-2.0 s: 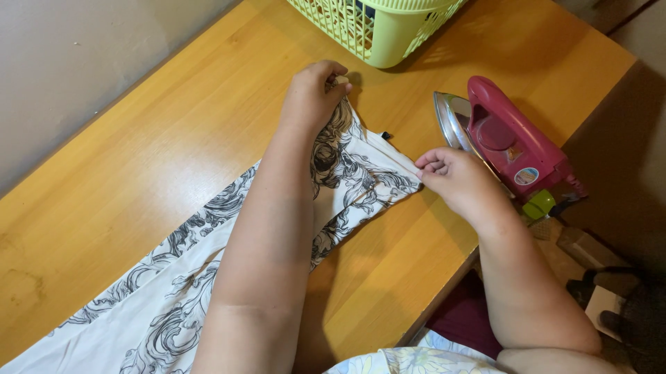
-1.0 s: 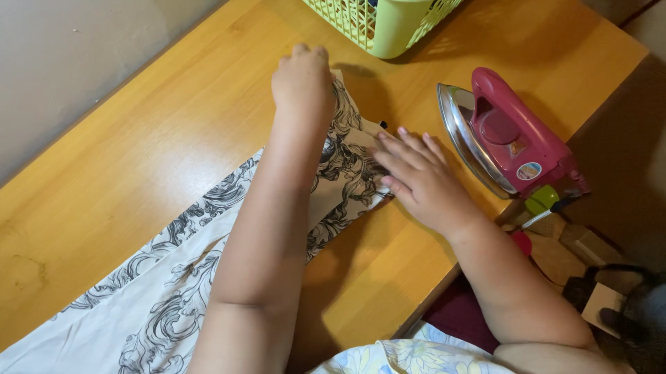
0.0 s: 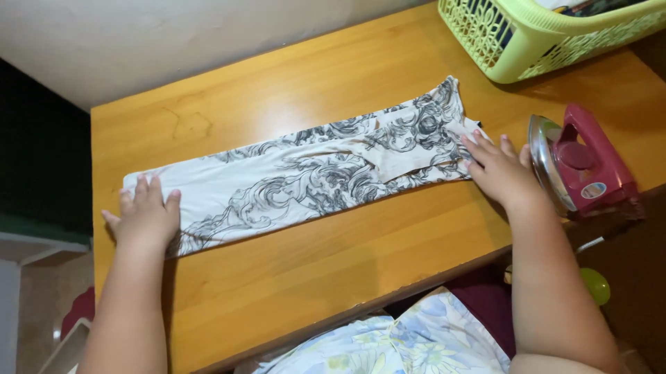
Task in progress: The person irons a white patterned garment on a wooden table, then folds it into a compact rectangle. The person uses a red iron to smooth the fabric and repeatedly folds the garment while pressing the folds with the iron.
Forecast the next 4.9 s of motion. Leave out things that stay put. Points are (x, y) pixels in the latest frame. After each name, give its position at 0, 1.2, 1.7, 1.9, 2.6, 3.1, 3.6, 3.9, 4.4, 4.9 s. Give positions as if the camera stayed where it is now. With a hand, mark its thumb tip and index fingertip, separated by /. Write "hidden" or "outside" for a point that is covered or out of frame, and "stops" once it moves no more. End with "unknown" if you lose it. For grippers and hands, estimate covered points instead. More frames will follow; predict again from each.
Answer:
red iron: (579, 164) (579, 164) (578, 179) (543, 183) (453, 122) (470, 149) (432, 117) (443, 139) (424, 119) (450, 140)
left hand: (174, 190)/(155, 177) (209, 180)/(193, 146) (515, 372)/outside (374, 157)/(381, 139) (379, 168)/(364, 133) (361, 144)/(340, 113) (377, 162)/(361, 130) (377, 159)/(360, 129) (377, 161)/(362, 130) (336, 139)/(311, 122)
right hand: (466, 163)/(465, 139) (593, 168)/(623, 136) (582, 211)/(612, 186) (548, 218)/(581, 197) (447, 145)/(478, 119) (464, 174)/(494, 150) (428, 141)/(455, 115) (440, 168)/(465, 137) (422, 144)/(448, 114) (446, 169)/(475, 140)

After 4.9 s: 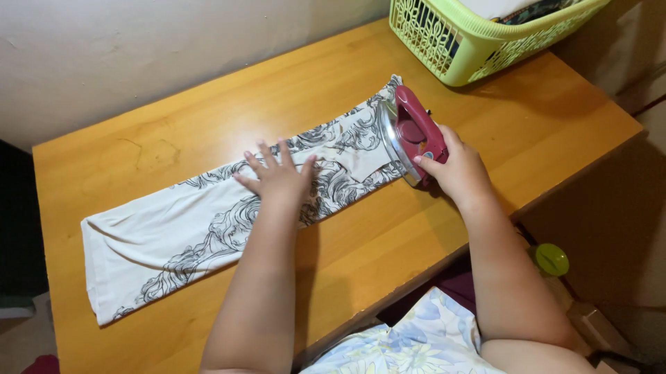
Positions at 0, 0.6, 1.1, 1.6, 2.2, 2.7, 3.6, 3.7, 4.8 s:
red iron: (412, 136) (391, 131) (396, 149) (381, 130) (391, 154) (375, 145) (381, 140) (386, 146) (402, 150)
left hand: (309, 152)/(281, 141) (214, 154)/(167, 155) (348, 172)/(335, 149) (346, 172)/(335, 146) (346, 171)/(334, 144) (346, 174)/(330, 144) stops
right hand: (416, 162)/(434, 132) (394, 156)/(417, 126) (398, 176)/(419, 144) (385, 153)/(404, 119) (395, 181)/(415, 146) (379, 171)/(398, 136) (383, 167)/(402, 132) (387, 172)/(407, 137) (403, 177)/(425, 145)

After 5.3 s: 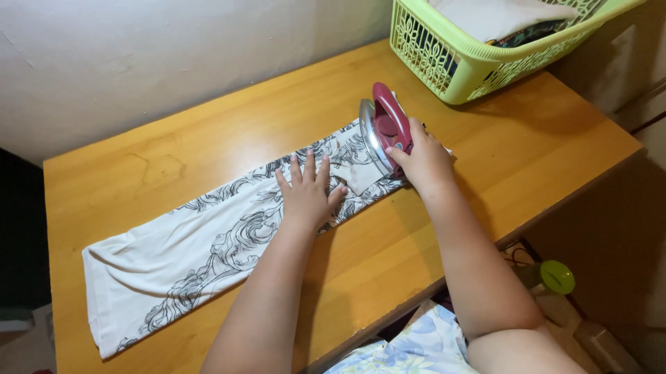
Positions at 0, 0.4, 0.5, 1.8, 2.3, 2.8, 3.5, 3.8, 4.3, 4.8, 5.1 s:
red iron: (385, 130) (408, 155) (412, 146) (404, 120) (422, 148) (367, 140) (367, 148) (367, 148) (370, 157) (376, 167) (372, 164)
right hand: (388, 151)/(410, 122) (409, 178)/(431, 149) (414, 168)/(438, 146) (405, 140)/(423, 118) (429, 172)/(445, 144) (374, 162)/(386, 117) (376, 173)/(383, 127) (374, 172)/(381, 127) (377, 182)/(385, 134) (387, 195)/(391, 145) (380, 188)/(385, 140)

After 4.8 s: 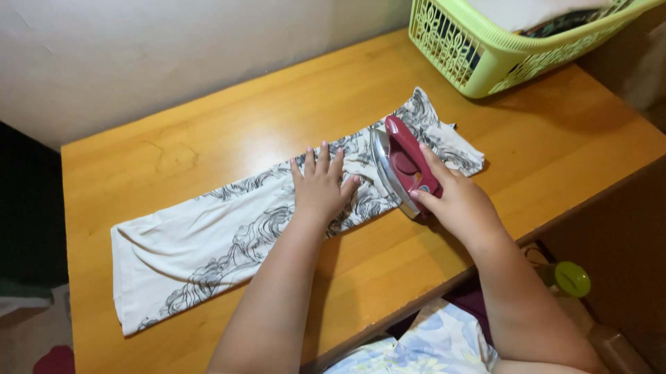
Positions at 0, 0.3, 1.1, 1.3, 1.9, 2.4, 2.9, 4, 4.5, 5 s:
red iron: (403, 167) (398, 164) (402, 170) (388, 144) (405, 175) (390, 149) (400, 166) (385, 142) (403, 174) (382, 145)
left hand: (357, 176)/(339, 151) (357, 176)/(340, 152) (357, 175)/(339, 152) (358, 177)/(340, 153) (356, 176)/(338, 153) (357, 180)/(340, 157) (356, 178)/(338, 153) (356, 178)/(339, 153) (355, 179)/(337, 154) (341, 175)/(328, 146)
right hand: (412, 197)/(420, 146) (405, 189)/(414, 140) (408, 196)/(418, 146) (393, 167)/(405, 120) (411, 204)/(420, 152) (395, 174)/(405, 126) (405, 196)/(416, 143) (393, 168)/(402, 119) (415, 209)/(419, 153) (388, 169)/(397, 120)

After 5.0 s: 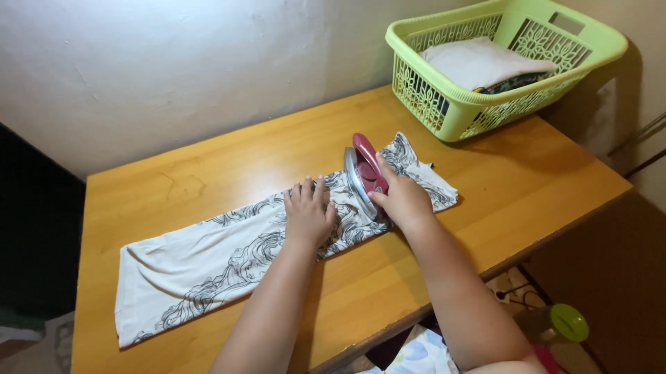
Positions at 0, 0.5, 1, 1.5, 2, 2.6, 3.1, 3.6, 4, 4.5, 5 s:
red iron: (365, 177) (387, 208) (369, 183) (373, 192) (381, 205) (365, 176) (381, 206) (343, 177) (357, 211) (337, 182) (343, 210)
left hand: (332, 203)/(322, 178) (330, 203)/(316, 183) (332, 206)/(317, 184) (387, 350)/(454, 309) (278, 221)/(275, 199) (289, 241)/(278, 212) stops
right hand: (370, 197)/(378, 156) (393, 236)/(399, 189) (375, 203)/(383, 163) (381, 215)/(388, 172) (386, 229)/(395, 184) (371, 195)/(379, 155) (385, 232)/(401, 190) (346, 199)/(356, 158) (362, 240)/(369, 194) (342, 203)/(349, 162) (347, 238)/(354, 192)

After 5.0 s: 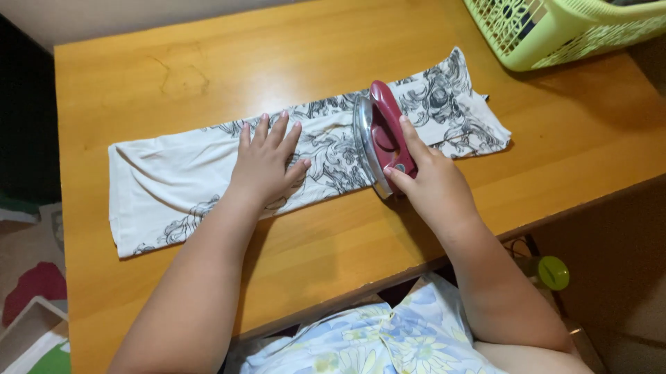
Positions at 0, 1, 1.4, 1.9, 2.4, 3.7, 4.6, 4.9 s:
red iron: (383, 139) (364, 116) (370, 132) (358, 111) (373, 155) (349, 108) (341, 118) (361, 150)
right hand: (384, 172)/(400, 118) (365, 147)/(379, 92) (371, 166)/(387, 109) (359, 141)/(373, 86) (377, 194)/(389, 135) (349, 137)/(363, 81) (344, 148)/(355, 89) (365, 187)/(376, 128)

